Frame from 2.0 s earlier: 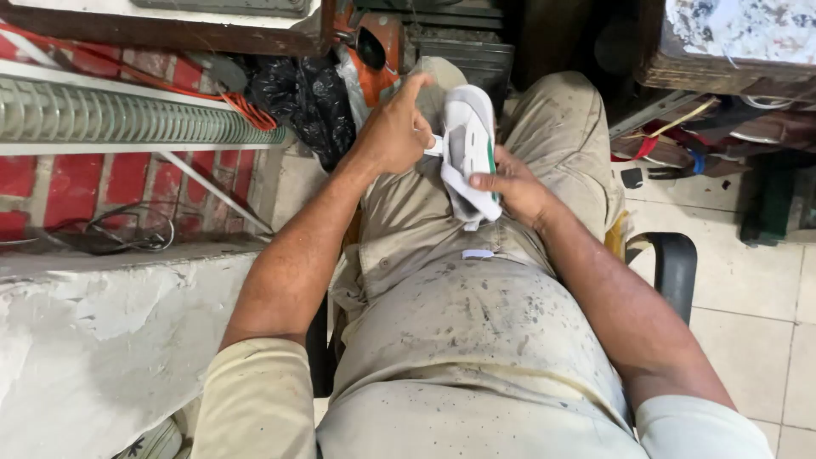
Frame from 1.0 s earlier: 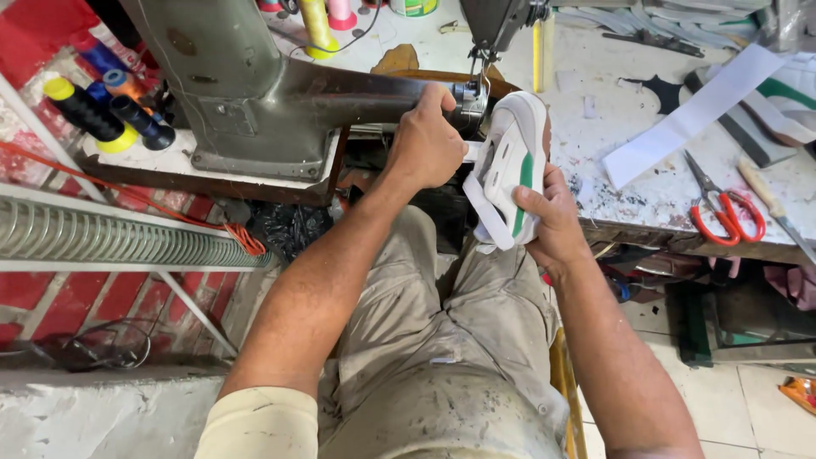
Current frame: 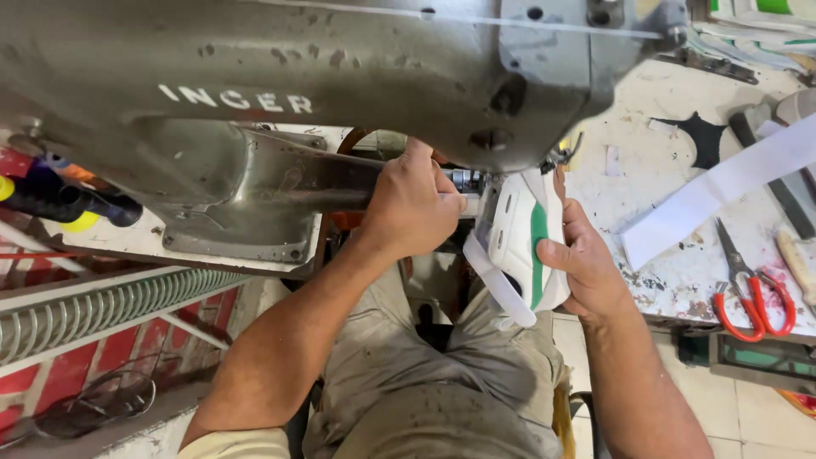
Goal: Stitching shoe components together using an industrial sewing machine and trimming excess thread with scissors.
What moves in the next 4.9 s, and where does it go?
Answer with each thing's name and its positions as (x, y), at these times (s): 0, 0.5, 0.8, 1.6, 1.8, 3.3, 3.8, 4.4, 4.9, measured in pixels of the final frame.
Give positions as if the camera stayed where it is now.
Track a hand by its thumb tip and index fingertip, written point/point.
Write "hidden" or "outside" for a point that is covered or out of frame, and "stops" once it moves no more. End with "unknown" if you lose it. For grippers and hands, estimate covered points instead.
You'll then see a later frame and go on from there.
white sneaker with green stripe and straps: (523, 240) (533, 224) (537, 214) (540, 204) (542, 205) (527, 196) (530, 192) (541, 190) (549, 191)
left hand: (451, 199)/(442, 164) (451, 182)/(452, 168) (452, 187)/(441, 161) (453, 197)/(434, 176) (453, 198)/(434, 176) (381, 205)/(371, 180) unknown
right hand: (541, 240)/(544, 211) (549, 203)/(538, 189) (555, 200)/(537, 187) (549, 165)/(546, 130) (551, 154)/(558, 119) (459, 221)/(450, 209) (450, 221)/(441, 216) (453, 217)/(444, 215) (460, 216)/(452, 219)

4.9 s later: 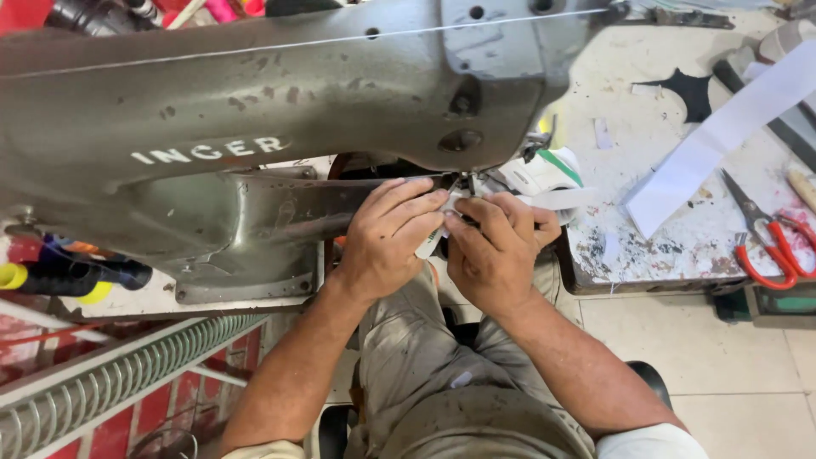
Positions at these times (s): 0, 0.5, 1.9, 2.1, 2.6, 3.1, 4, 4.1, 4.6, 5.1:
white sneaker with green stripe and straps: (535, 179) (458, 208) (453, 205) (457, 205) (454, 204) (456, 202) (468, 196) (466, 197) (456, 203) (465, 203)
right hand: (452, 220)/(445, 225) (491, 173)/(492, 176) (488, 172)/(481, 177) (493, 190)/(491, 195) (475, 171)/(474, 165) (484, 175)/(485, 166) (501, 195)/(547, 154) (490, 192)/(530, 148) (490, 170)/(488, 169) (485, 186)/(500, 196)

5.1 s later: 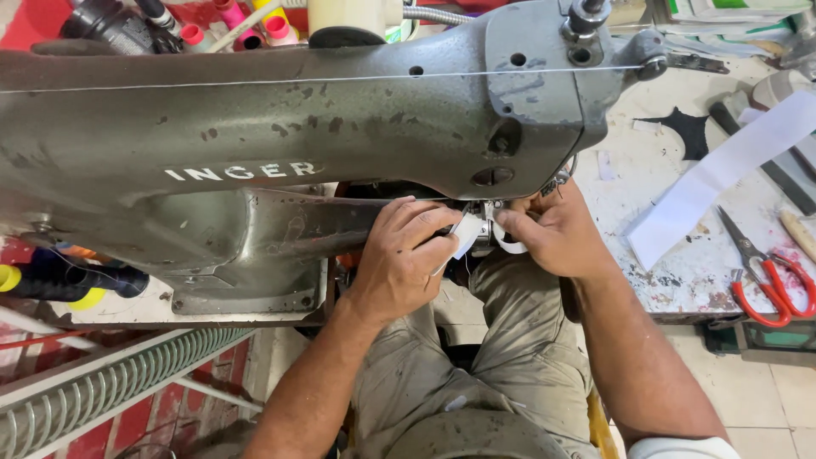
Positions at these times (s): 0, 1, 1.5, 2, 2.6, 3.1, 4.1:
left hand: (453, 240)/(453, 244) (458, 241)/(456, 243) (454, 241)/(454, 244) (450, 239)/(456, 243) (456, 244)/(451, 246) (477, 252)/(466, 244) (472, 252)/(463, 245)
right hand: (497, 214)/(512, 224) (502, 200)/(529, 172) (488, 195)/(511, 169) (498, 196)/(507, 185) (491, 208)/(499, 206) (504, 207)/(523, 190) (498, 216)/(535, 175)

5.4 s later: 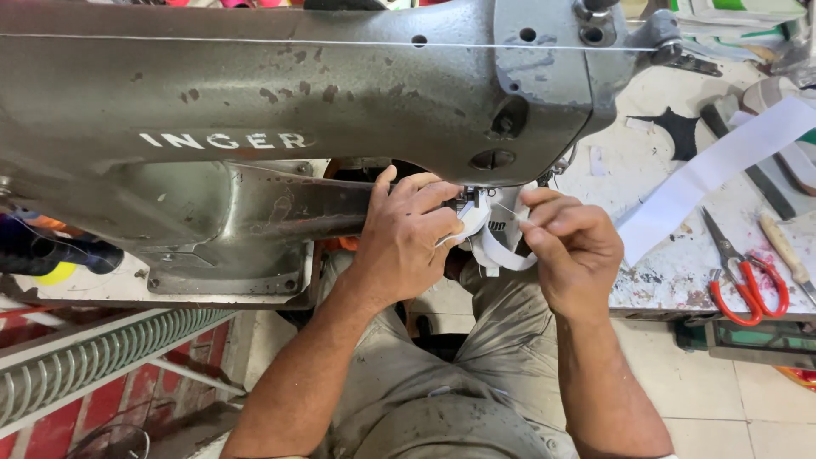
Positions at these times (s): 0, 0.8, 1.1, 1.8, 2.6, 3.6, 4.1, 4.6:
white sneaker with green stripe and straps: (502, 223) (500, 222) (498, 219) (519, 211) stops
left hand: (461, 238)/(454, 234) (455, 236)/(450, 233) (457, 235)/(454, 231) (444, 226)/(454, 231) (443, 225)/(451, 223) (459, 231)/(456, 236) stops
right hand: (528, 227)/(549, 229) (530, 249)/(567, 223) (495, 213)/(498, 185) (497, 188)/(512, 151) (496, 184)/(507, 145) (499, 166)/(505, 138) (506, 164)/(510, 141) (529, 178)/(530, 159)

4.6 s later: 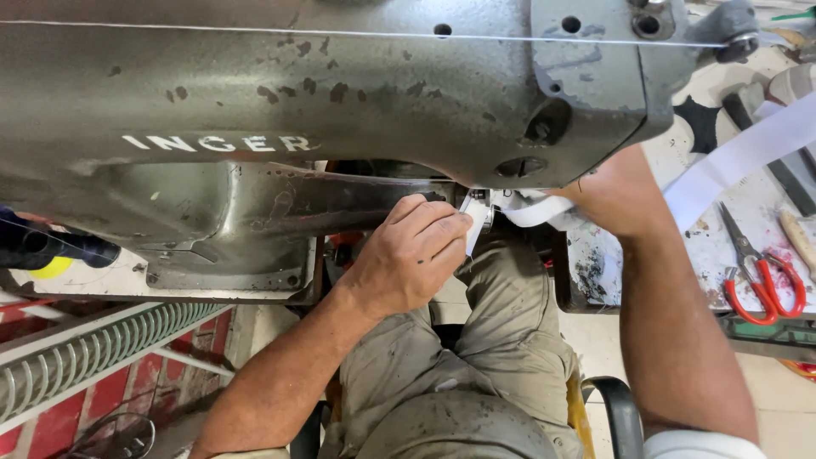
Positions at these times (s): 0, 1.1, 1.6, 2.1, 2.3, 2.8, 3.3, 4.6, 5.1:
white sneaker with green stripe and straps: (529, 208) (518, 202) (529, 204) (520, 201) (512, 202) (520, 202) (517, 201) (514, 205) (508, 204)
right hand: (543, 176)/(543, 155) (545, 245)/(564, 220) (536, 323)/(532, 310) (478, 233)/(478, 225) (487, 232)/(499, 212) (554, 184)/(543, 168) (538, 174)/(538, 152) (533, 172)/(536, 152) (531, 163)/(535, 151)

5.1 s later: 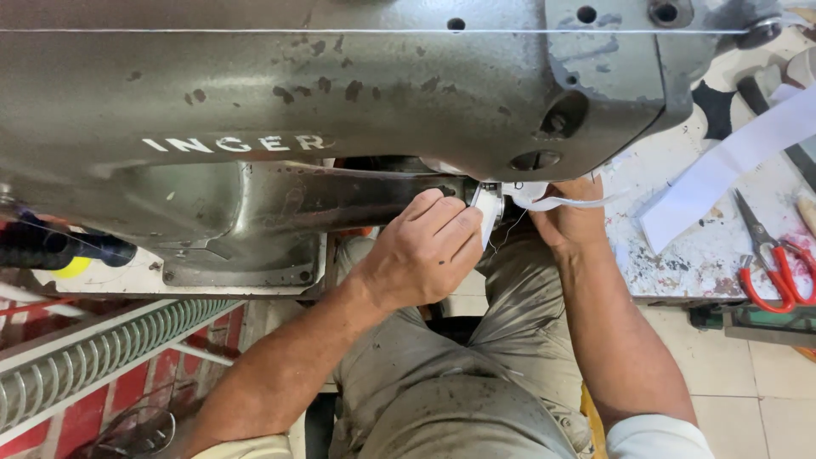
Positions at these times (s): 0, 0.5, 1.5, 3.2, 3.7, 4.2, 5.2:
white sneaker with green stripe and straps: (520, 195) (524, 196) (512, 195) (515, 197) (508, 196) stops
right hand: (543, 153)/(547, 140) (539, 148)/(544, 147) (490, 242)/(489, 234) (493, 246)/(481, 238) (491, 251)/(484, 240) (492, 255)/(493, 237) (492, 253)/(483, 239)

